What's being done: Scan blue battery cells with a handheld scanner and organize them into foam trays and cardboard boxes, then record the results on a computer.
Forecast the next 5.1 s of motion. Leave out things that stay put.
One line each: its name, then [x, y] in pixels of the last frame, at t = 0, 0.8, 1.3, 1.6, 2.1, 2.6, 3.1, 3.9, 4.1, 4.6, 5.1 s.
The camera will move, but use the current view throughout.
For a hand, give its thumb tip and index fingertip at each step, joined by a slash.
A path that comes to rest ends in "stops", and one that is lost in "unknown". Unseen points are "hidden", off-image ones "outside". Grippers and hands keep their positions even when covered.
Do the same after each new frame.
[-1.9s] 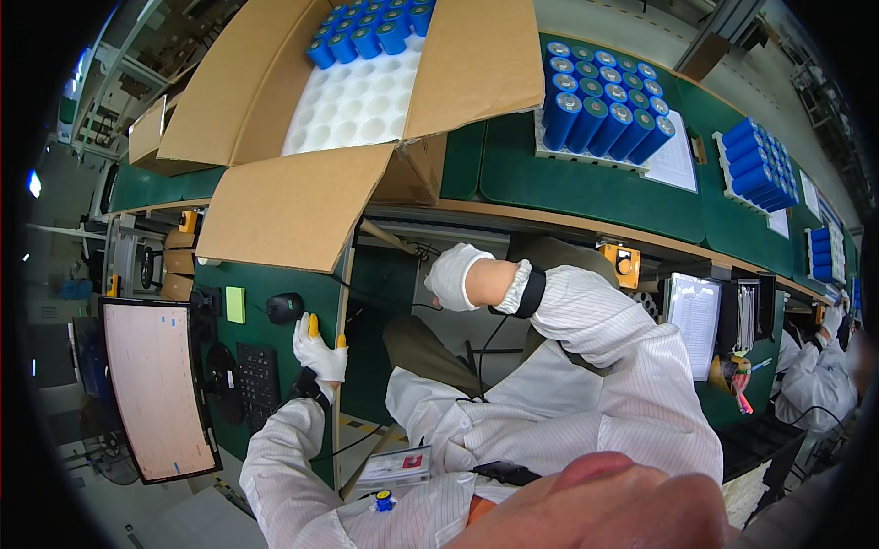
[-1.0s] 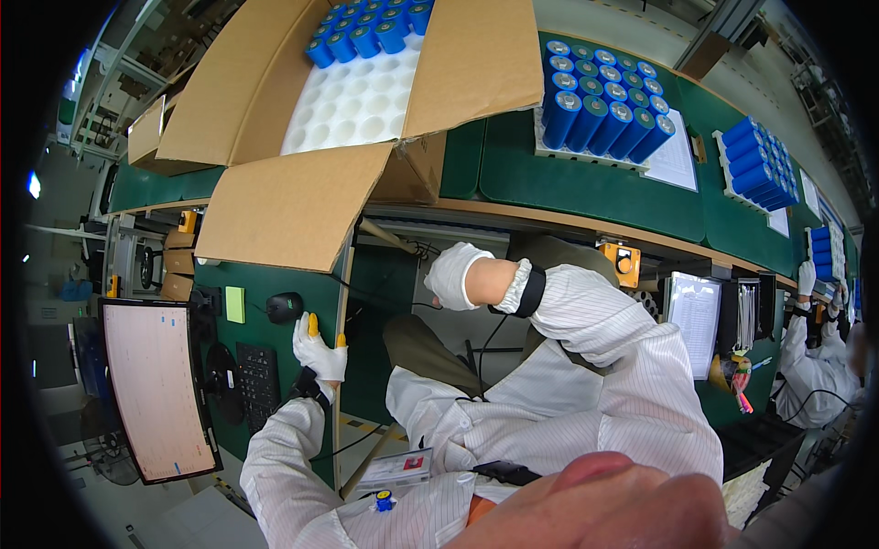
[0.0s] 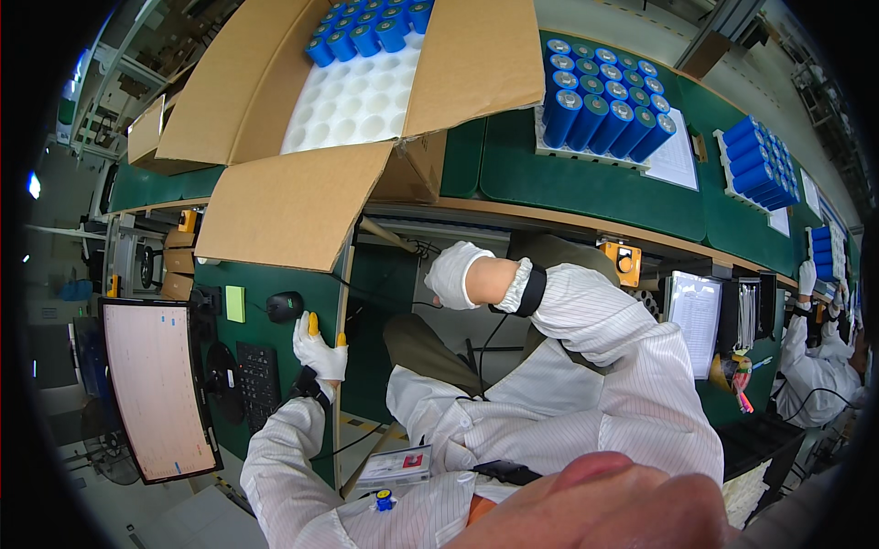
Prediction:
left hand: [338, 338]/[308, 314] [338, 337]/[308, 313] [338, 337]/[308, 314] [338, 337]/[309, 314] [338, 337]/[310, 314] [338, 336]/[310, 313] [320, 332]/[292, 310] [288, 322]/[261, 299] [282, 320]/[256, 298] [283, 315]/[257, 293] [310, 311]/[284, 290]
right hand: [439, 302]/[451, 291] [438, 302]/[451, 291] [439, 302]/[451, 291] [439, 301]/[452, 292] [440, 301]/[452, 292] [440, 301]/[451, 292] [410, 298]/[423, 287] [370, 281]/[369, 266] [365, 279]/[366, 264] [376, 272]/[381, 258] [436, 270]/[444, 257]

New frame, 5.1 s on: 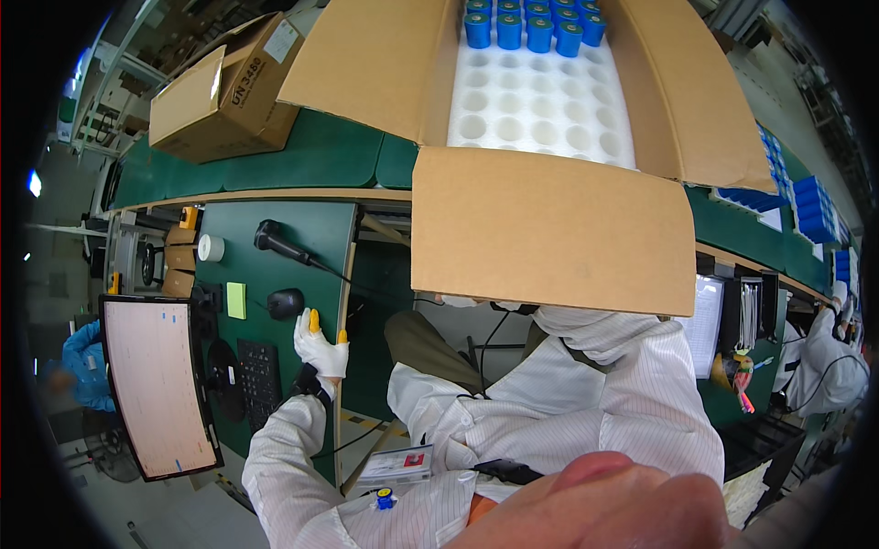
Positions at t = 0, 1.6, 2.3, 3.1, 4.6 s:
left hand: [338, 335]/[309, 311] [388, 355]/[357, 337] stops
right hand: [498, 291]/[504, 276] [522, 321]/[518, 300] [512, 316]/[515, 298] [513, 314]/[514, 296] [511, 359]/[501, 342]

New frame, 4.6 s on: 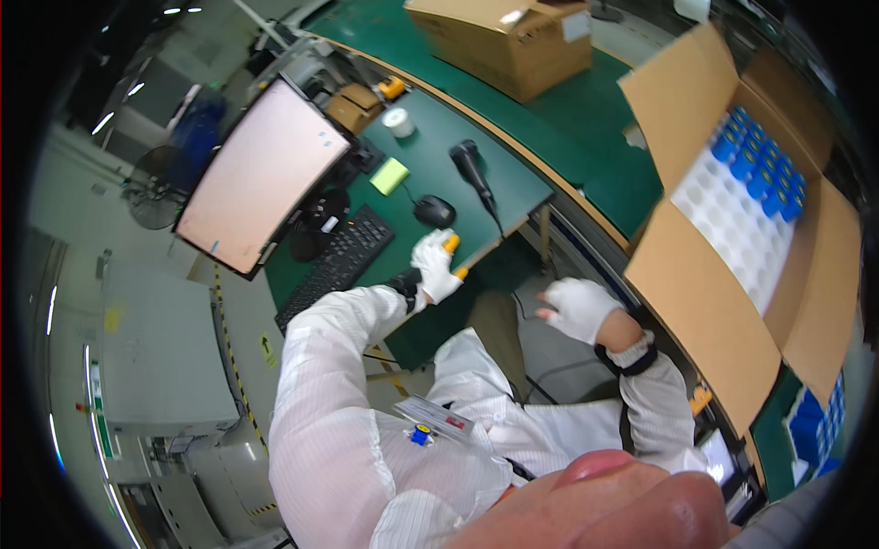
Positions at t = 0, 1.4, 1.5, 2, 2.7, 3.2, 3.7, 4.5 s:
left hand: [465, 266]/[457, 236] [451, 271]/[447, 235] [451, 271]/[447, 235] [476, 264]/[479, 234] [451, 258]/[448, 232] unknown
right hand: [546, 315]/[548, 303] [779, 426]/[686, 496] [784, 429]/[695, 497] [777, 394]/[707, 436] [522, 285]/[529, 284] [537, 286]/[540, 281] [513, 299]/[515, 296] [536, 319]/[535, 314]

